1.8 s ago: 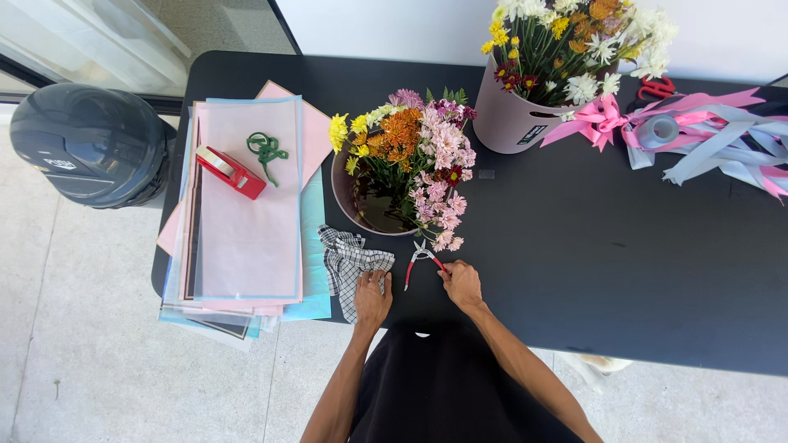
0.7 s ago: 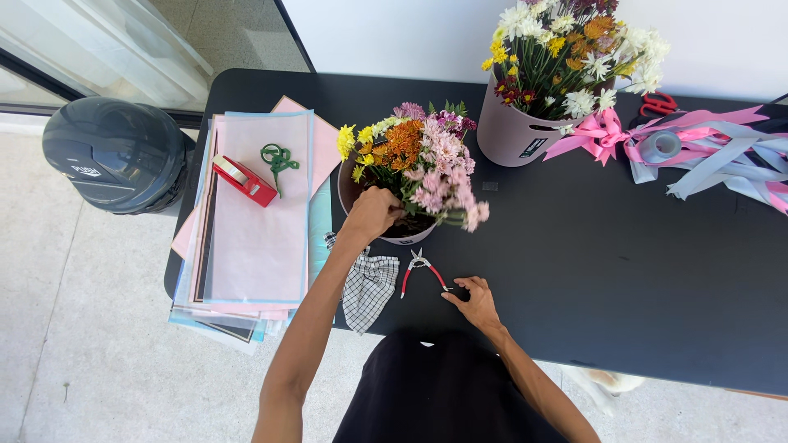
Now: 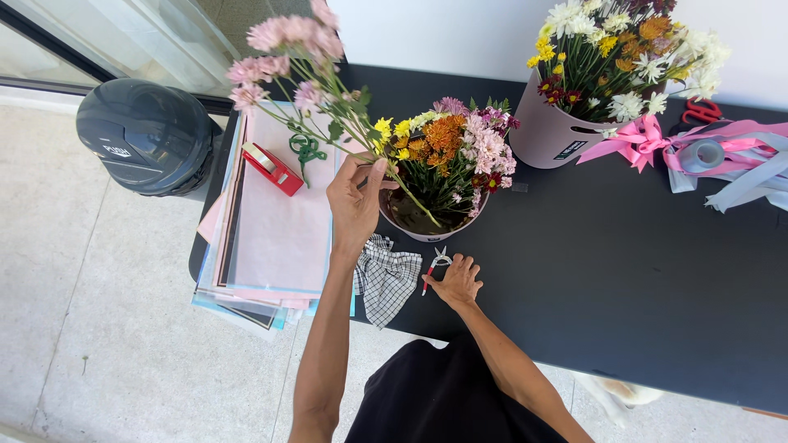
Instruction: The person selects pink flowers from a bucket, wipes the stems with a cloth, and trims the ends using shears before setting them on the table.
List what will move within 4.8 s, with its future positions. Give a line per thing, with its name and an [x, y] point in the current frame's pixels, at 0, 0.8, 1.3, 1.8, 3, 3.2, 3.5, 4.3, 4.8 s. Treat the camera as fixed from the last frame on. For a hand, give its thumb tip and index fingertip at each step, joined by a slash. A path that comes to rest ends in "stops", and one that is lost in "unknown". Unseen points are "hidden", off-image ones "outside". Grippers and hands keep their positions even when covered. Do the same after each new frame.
large pink flower stem: [326, 108] [318, 120] [278, 120] [327, 259] [562, 240] [435, 177] [348, 191] [302, 263] [299, 236]
checkered cloth: [388, 278] [377, 277] [448, 298] [475, 289] stops
left hand: [378, 167]/[385, 156] [355, 164]/[360, 152] [341, 155]/[347, 146] [376, 222]/[368, 219] [404, 249]/[396, 229] [439, 236]/[438, 211] [428, 211]/[418, 193] [410, 202]/[412, 199] [414, 209]/[413, 201]
right hand: [424, 278]/[455, 260] [396, 276]/[397, 264] [487, 282]/[484, 268] [446, 258]/[459, 232] [458, 223]/[453, 209] [451, 211]/[438, 215] [411, 227]/[407, 205] [407, 244]/[421, 190] [421, 206]/[417, 203]

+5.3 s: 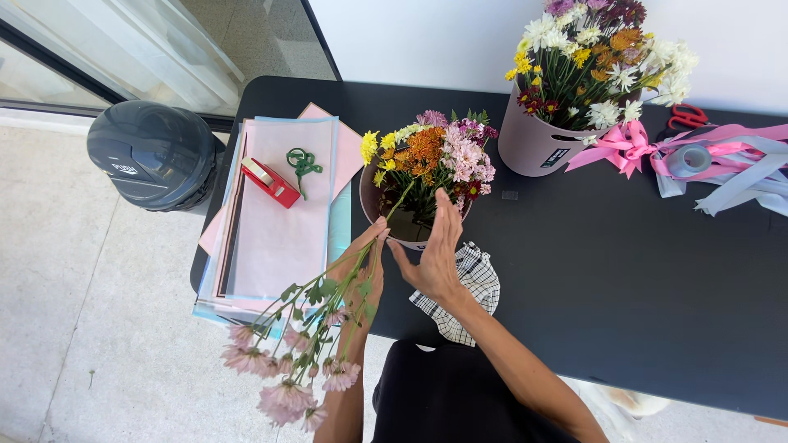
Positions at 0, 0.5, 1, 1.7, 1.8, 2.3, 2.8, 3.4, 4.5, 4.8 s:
large pink flower stem: [323, 308] [318, 323] [322, 318] [325, 319] [322, 319] [308, 327] [277, 317] [288, 302] [202, 203] [217, 204]
checkered cloth: [468, 290] [468, 290] [468, 290] [468, 290] [468, 290] [450, 296] [460, 283] [502, 288] [434, 271] [494, 256]
left hand: [382, 246]/[385, 228] [388, 254]/[386, 238] [400, 244]/[393, 228] [387, 249]/[391, 240] [393, 249]/[391, 240] [374, 246]/[374, 241] [357, 241]/[359, 235] [368, 231]/[370, 225] [334, 217]/[333, 210] [348, 213]/[343, 204]
right hand: [394, 235]/[436, 200] [385, 262]/[412, 219] [387, 263]/[402, 220] [399, 263]/[411, 224] [398, 264]/[413, 222] [447, 270]/[452, 253] [474, 284]/[475, 273] [517, 286]/[535, 291] [442, 271]/[457, 274] [520, 259]/[509, 247]

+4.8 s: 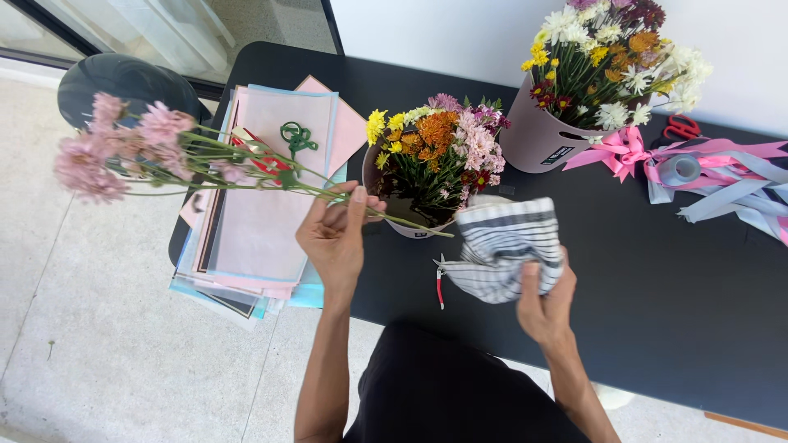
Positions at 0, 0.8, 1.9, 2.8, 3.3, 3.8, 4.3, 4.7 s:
large pink flower stem: [222, 170] [339, 89] [217, 93] [236, 182] [256, 176] [270, 210] [325, 279] [357, 283]
checkered cloth: [505, 249] [438, 262] [430, 283] [414, 283] stops
red-handled shears: [441, 277] hidden hidden [446, 268] [460, 266] [507, 260] [514, 280] [537, 282]
left hand: [361, 192]/[355, 182] [415, 199]/[406, 178] [349, 178]/[325, 171] [362, 218]/[353, 208] [383, 217]/[375, 207] [394, 218]/[388, 205] [424, 258]/[426, 249] [459, 271]/[461, 267]
right hand: [529, 253]/[517, 240] [437, 247]/[438, 260] [433, 278]/[439, 288] [439, 279]/[459, 262] [451, 278]/[469, 267] [528, 256]/[496, 243] [483, 290]/[485, 276] [500, 286]/[499, 280]

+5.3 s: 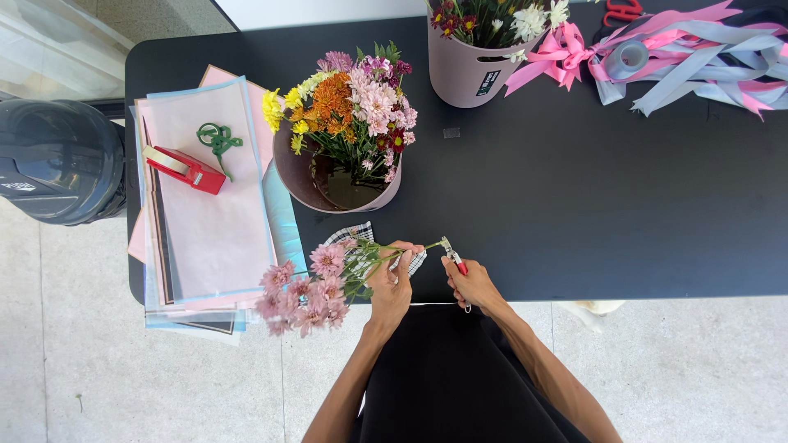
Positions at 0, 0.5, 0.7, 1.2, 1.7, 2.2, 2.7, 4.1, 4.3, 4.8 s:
large pink flower stem: [342, 277] [472, 187] [518, 180] [508, 162] [509, 161] [509, 164] [510, 159] [487, 165] stops
red-handled shears: [456, 262] [499, 252] [528, 257] [563, 264] [549, 260] [518, 261] [516, 252] [415, 217] stops
left hand: [406, 253]/[412, 248] [458, 244]/[462, 220] [488, 239]/[487, 225] [504, 215]/[497, 212] [501, 210]/[494, 212] [498, 218]/[489, 222] [504, 215]/[493, 217] [360, 191]/[358, 180] [359, 189]/[359, 184] [326, 185]/[334, 189]
right hand: [444, 264]/[446, 280] [477, 261]/[485, 253] [510, 248]/[515, 253] [563, 240]/[543, 272] [533, 233]/[525, 243] [501, 238]/[499, 237] [511, 232]/[506, 236] [419, 228]/[442, 210] [414, 229]/[439, 210] [411, 227]/[437, 204]

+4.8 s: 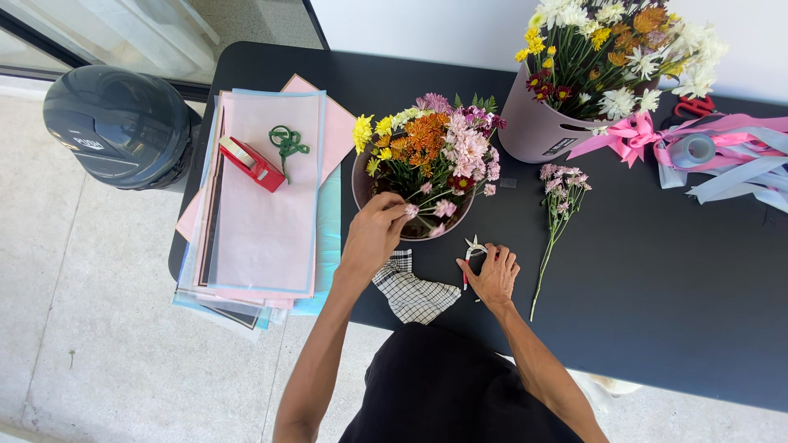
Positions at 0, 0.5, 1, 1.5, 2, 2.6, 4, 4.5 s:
small pink flower stem: [425, 212] [331, 202] [336, 207] [346, 212] [329, 218] [279, 235] [393, 169] [324, 156]
checkered cloth: [414, 292] [414, 292] [414, 292] [414, 292] [414, 292] [398, 284] [437, 272] [447, 314]
left hand: [405, 208]/[410, 213] [361, 206]/[361, 196] [365, 208]/[360, 195] [370, 211]/[361, 198] [361, 217]/[356, 204] [304, 233]/[301, 222] [415, 214]/[428, 219] [351, 185]/[370, 186]
right hand: [458, 263]/[487, 246] [442, 247]/[470, 223] [375, 239]/[431, 202] [362, 252]/[390, 198] [380, 249]/[399, 210] [406, 298]/[406, 284] [428, 243]/[422, 227] [441, 292]/[438, 277]

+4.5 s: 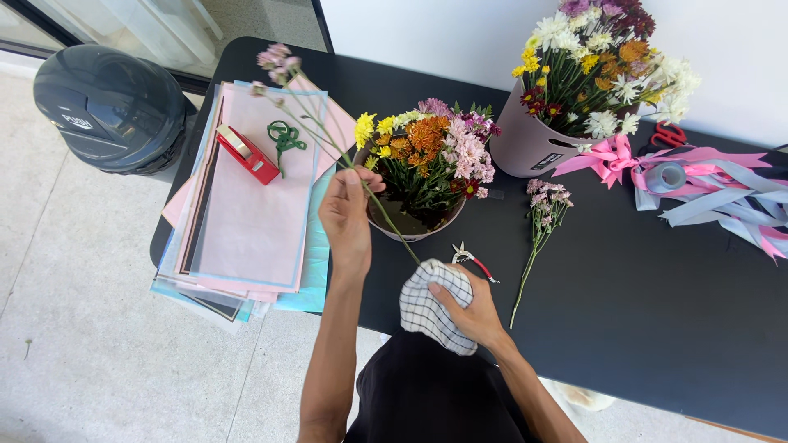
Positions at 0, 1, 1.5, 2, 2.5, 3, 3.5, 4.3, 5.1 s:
small pink flower stem: [330, 141] [333, 155] [324, 167] [364, 178] [368, 178] [374, 184] [366, 194] [440, 230] [536, 240]
checkered cloth: [435, 306] [426, 295] [389, 300] stops
red-handled shears: [467, 260] [467, 260] [467, 260] [455, 262] [471, 260] [507, 288] [531, 291] [555, 308] [618, 306]
left hand: [353, 172]/[372, 175] [359, 184]/[364, 189] [354, 191]/[356, 192] [386, 204]/[388, 199] [390, 207]/[397, 198] [401, 212]/[412, 203] [400, 217]/[411, 211] [454, 255]/[464, 254] [531, 263]/[530, 260]
right hand: [430, 286]/[428, 272] [412, 284]/[410, 264] [379, 288]/[390, 262] [438, 284]/[477, 258] [448, 270]/[480, 259] [463, 297]/[449, 281] [445, 296]/[434, 298] [457, 310]/[452, 334] [545, 314]/[548, 323]

